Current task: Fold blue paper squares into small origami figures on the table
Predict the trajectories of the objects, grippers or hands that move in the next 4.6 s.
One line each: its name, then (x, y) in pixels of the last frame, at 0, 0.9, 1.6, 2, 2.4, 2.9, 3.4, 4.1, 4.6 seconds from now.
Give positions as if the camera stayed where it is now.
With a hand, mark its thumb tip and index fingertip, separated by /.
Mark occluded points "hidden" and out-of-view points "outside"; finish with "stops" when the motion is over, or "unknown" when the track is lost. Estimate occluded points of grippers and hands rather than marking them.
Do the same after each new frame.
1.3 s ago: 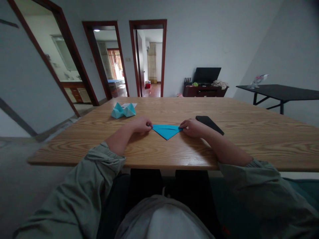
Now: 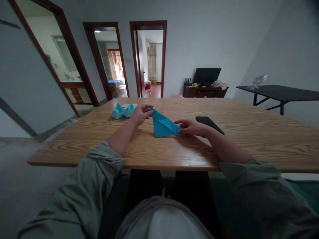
blue folded origami paper: (163, 125) (168, 108) (169, 111) (167, 111) (165, 112) (166, 117) (165, 121) (168, 131) (168, 131)
left hand: (154, 112)/(153, 108) (168, 109)/(167, 105) (163, 111)/(166, 105) (162, 111)/(161, 103) (159, 111)/(161, 105) (155, 109)/(163, 108) (163, 119)/(161, 105) (161, 138)/(165, 132) unknown
right hand: (178, 131)/(174, 125) (166, 115)/(164, 110) (172, 114)/(170, 111) (170, 113)/(169, 111) (174, 112)/(173, 107) (177, 117)/(170, 111) (173, 119)/(168, 115) (175, 131)/(171, 129) (176, 135)/(173, 133)

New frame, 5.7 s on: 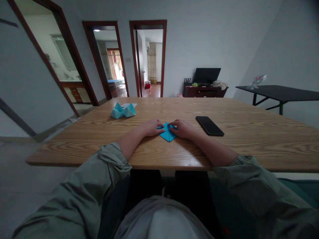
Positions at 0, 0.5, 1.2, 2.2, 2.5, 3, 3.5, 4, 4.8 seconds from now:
blue folded origami paper: (167, 133) (167, 132) (167, 117) (167, 128) (167, 128) (168, 120) (169, 114) (171, 114) (169, 121)
left hand: (165, 131)/(165, 128) (166, 132)/(163, 122) (162, 120)/(164, 119) (169, 133)/(169, 124) (164, 132)/(168, 126) (165, 116)/(164, 113) (173, 115)/(173, 115) (174, 115)/(174, 114) (166, 118)/(170, 109)
right hand: (170, 129)/(169, 125) (168, 130)/(168, 121) (172, 121)/(169, 119) (168, 132)/(166, 124) (168, 132)/(166, 127) (170, 125)/(171, 125) (171, 117)/(166, 115) (169, 120)/(167, 114) (174, 120)/(169, 110)

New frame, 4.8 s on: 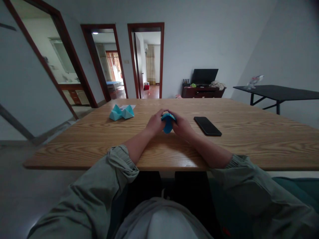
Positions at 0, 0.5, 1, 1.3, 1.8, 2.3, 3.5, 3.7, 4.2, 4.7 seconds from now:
blue folded origami paper: (168, 122) (170, 124) (167, 122) (168, 123) (170, 125) (169, 129) (169, 127) (169, 127) (144, 113) (145, 109)
black smartphone: (207, 126) (207, 126) (207, 126) (207, 126) (207, 126) (207, 126) (207, 126) (207, 126) (203, 128) (196, 128)
left hand: (165, 120)/(169, 111) (167, 124)/(169, 114) (168, 123)/(167, 118) (169, 123)/(169, 121) (169, 120)/(163, 120) (163, 127)/(167, 124) (160, 127)/(161, 126) (160, 127)/(161, 126) (143, 116)/(145, 113) (152, 114)/(154, 109)
right hand: (173, 121)/(168, 111) (176, 124)/(169, 116) (170, 123)/(168, 120) (170, 121)/(168, 118) (171, 120)/(171, 120) (171, 125)/(170, 124) (176, 124)/(178, 126) (176, 121)/(176, 119) (192, 127)/(202, 121) (186, 125)/(196, 118)

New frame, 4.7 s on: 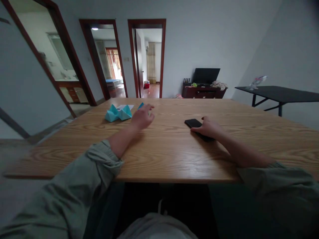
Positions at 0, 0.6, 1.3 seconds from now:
black smartphone: (199, 129) (189, 125) (189, 125)
left hand: (151, 114)/(153, 108) (181, 100)/(180, 98) (179, 99)/(181, 98)
right hand: (191, 128)/(202, 119) (189, 95)/(188, 94) (188, 97)/(185, 97)

